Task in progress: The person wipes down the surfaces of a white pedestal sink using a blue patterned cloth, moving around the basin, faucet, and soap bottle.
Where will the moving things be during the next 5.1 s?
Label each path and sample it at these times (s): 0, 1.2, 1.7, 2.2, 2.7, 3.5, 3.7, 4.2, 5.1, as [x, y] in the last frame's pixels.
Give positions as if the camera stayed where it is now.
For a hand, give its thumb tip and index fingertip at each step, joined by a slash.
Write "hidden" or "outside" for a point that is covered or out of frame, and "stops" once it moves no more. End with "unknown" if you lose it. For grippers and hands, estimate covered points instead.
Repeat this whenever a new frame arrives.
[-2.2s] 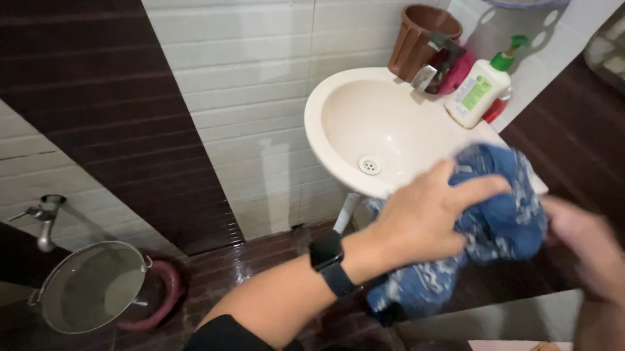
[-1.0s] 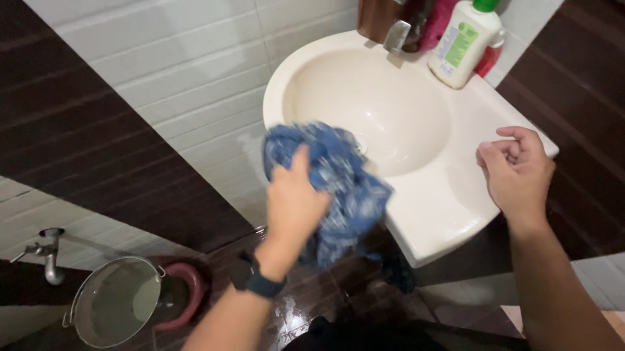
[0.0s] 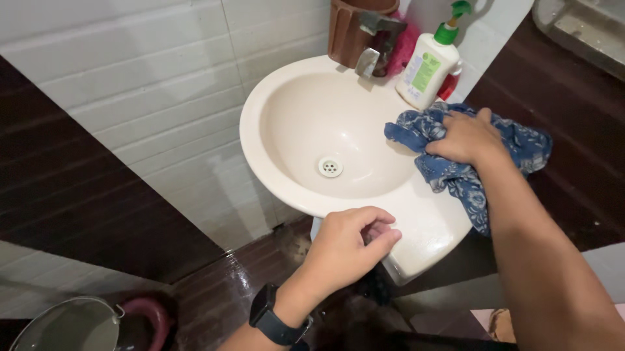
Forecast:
blue patterned cloth: [467, 156] [479, 180] [495, 202] [485, 241] [479, 242] [474, 239] [483, 247] [487, 261] [473, 238]
white soap bottle with green pump: [428, 70] [428, 70] [448, 64] [511, 127] [499, 137] stops
metal faucet handle: [382, 22] [382, 22] [382, 22] [382, 22] [382, 22] [382, 22] [382, 22] [382, 22] [404, 24]
left hand: [396, 235]/[390, 222] [419, 196]/[410, 160] [469, 78]/[433, 43] [536, 144]/[497, 103] [454, 147]/[456, 125] [400, 104]/[398, 75] [381, 115]/[380, 106] [343, 123]/[335, 108] [397, 71]/[381, 70]
right hand: [429, 152]/[443, 124] [439, 182]/[450, 158] [471, 204]/[484, 166] [465, 252]/[468, 213] [466, 265]/[469, 228] [466, 260]/[470, 222] [466, 260]/[471, 225] [464, 268]/[476, 227] [454, 253]/[464, 216]

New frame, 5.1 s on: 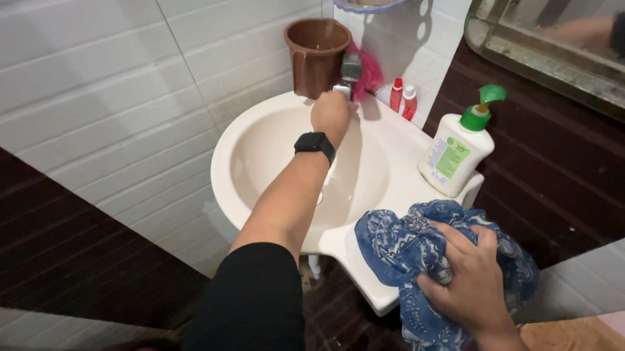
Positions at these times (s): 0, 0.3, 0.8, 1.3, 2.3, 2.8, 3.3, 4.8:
blue patterned cloth: [435, 258] [439, 262] [450, 267] outside outside outside outside [371, 266]
left hand: [356, 106]/[342, 106] [361, 106]/[346, 102] [320, 162]/[333, 142] [292, 342]/[307, 314] outside outside outside/[268, 349] [294, 287]/[291, 267]
right hand: [420, 275]/[425, 238] [425, 275]/[431, 236] [435, 274]/[443, 233] outside/[293, 338] [352, 202]/[343, 197] [351, 213]/[358, 208] [362, 279]/[355, 262] [373, 248]/[370, 206]

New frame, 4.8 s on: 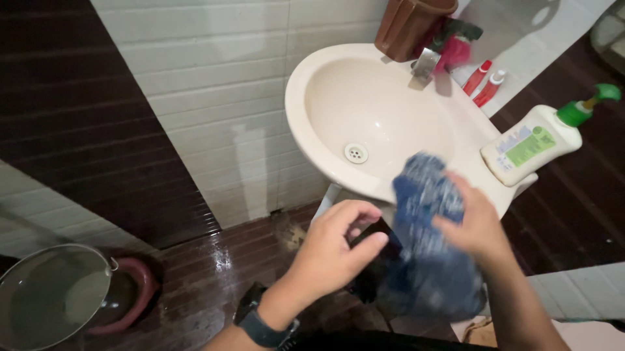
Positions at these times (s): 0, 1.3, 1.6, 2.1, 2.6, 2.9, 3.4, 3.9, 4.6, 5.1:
blue patterned cloth: [432, 234] [436, 174] [381, 236] [401, 88] [350, 233] [481, 205] [381, 179] [497, 98] [473, 103] [471, 89]
left hand: [382, 238]/[377, 216] [375, 225]/[359, 180] [395, 196]/[386, 164] [451, 135]/[404, 39] [381, 3]/outside [412, 67]/[413, 50] [432, 136]/[435, 102] [377, 110]/[378, 106] [459, 80]/[472, 63] [487, 112]/[493, 22]
right hand: [438, 216]/[447, 172] [452, 149]/[448, 128] [411, 243]/[440, 185] [316, 289]/[338, 212] [340, 272]/[323, 292] [384, 236]/[388, 230] [407, 201]/[342, 190] [490, 117]/[478, 50] [437, 128]/[501, 68] [307, 242]/[335, 136]

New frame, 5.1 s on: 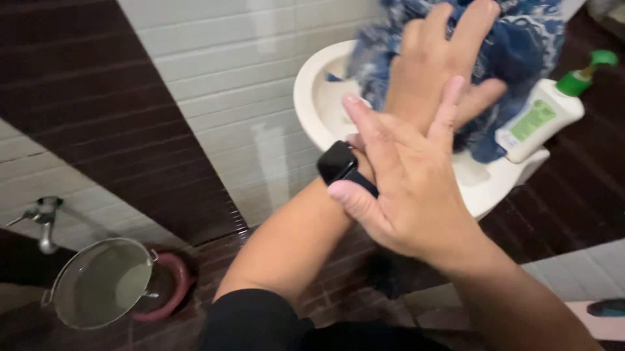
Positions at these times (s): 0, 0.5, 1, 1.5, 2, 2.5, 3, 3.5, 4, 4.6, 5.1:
blue patterned cloth: [478, 63] [468, 149] [455, 168] [453, 166] [523, 177] [451, 173] [425, 172] [430, 163] [434, 163] [454, 158] [494, 214]
white soap bottle with green pump: [540, 120] [540, 120] [553, 123] [541, 102] [548, 97] stops
left hand: [495, 85]/outside [492, 180]/[505, 118] [464, 199]/[481, 153] [461, 201]/[475, 148] [457, 177]/[458, 138] [426, 147]/[430, 114] [398, 149]/[409, 122] [403, 143]/[411, 118] [405, 134]/[413, 114] [522, 260]/[534, 187] [507, 279]/[484, 150]
right hand: [326, 188]/[350, 96] [573, 192]/[560, 169] [540, 132]/[579, 110] [550, 116]/[586, 102] [504, 179]/[543, 130] [466, 118]/[452, 115] [431, 103]/[451, 74] [452, 103]/[466, 68] [446, 76]/[422, 73] [476, 193]/[492, 159] [527, 236]/[536, 195]

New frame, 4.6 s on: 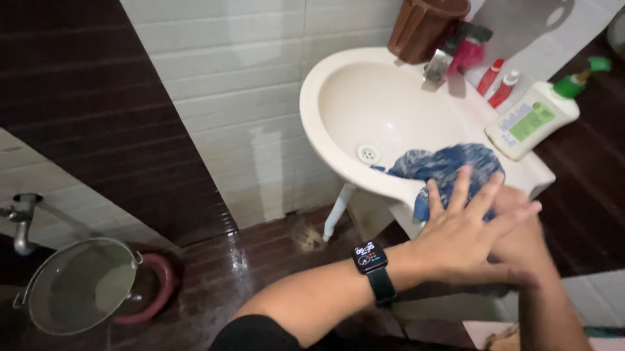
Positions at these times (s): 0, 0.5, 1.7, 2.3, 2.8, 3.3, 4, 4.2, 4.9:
blue patterned cloth: [454, 175] [497, 236] [517, 234] [348, 112] [297, 60] [296, 117] [351, 58] [325, 68] [423, 208]
left hand: [528, 285]/[537, 208] [516, 308]/[489, 173] [523, 253]/[541, 231] [331, 114]/[328, 77] [278, 14]/[283, 8] [317, 118]/[305, 85] [356, 74]/[363, 48] [336, 83]/[337, 58] [445, 220]/[461, 184]
right hand: [476, 210]/[491, 176] [530, 258]/[536, 215] [617, 226]/[609, 212] [498, 215]/[504, 199] [498, 212]/[503, 205] [490, 213]/[496, 203] [487, 210]/[491, 202] [492, 209]/[495, 201] [477, 241]/[509, 168]

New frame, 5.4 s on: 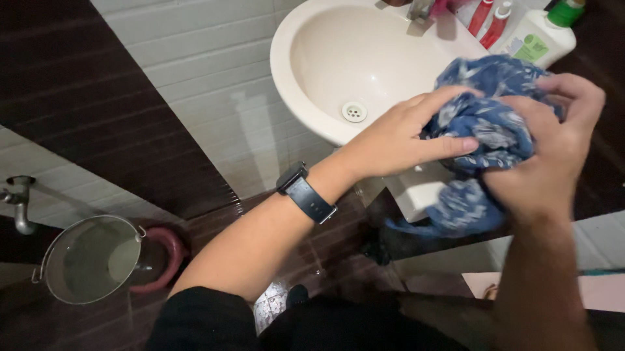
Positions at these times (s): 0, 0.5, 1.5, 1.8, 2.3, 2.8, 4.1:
blue patterned cloth: [483, 137] [451, 161] [431, 157] [449, 147] [443, 149] [440, 150] [457, 131]
left hand: [465, 155]/[467, 97] [419, 168]/[435, 131] [390, 100]/[373, 75] [390, 101]/[372, 76] [388, 98]/[370, 76] [386, 96]/[371, 74] [381, 93]/[369, 73]
right hand: [474, 142]/[499, 106] [425, 179]/[439, 127] [424, 159]/[455, 116] [426, 144]/[457, 108] [425, 151]/[454, 110] [423, 151]/[460, 113] [427, 132]/[467, 96]

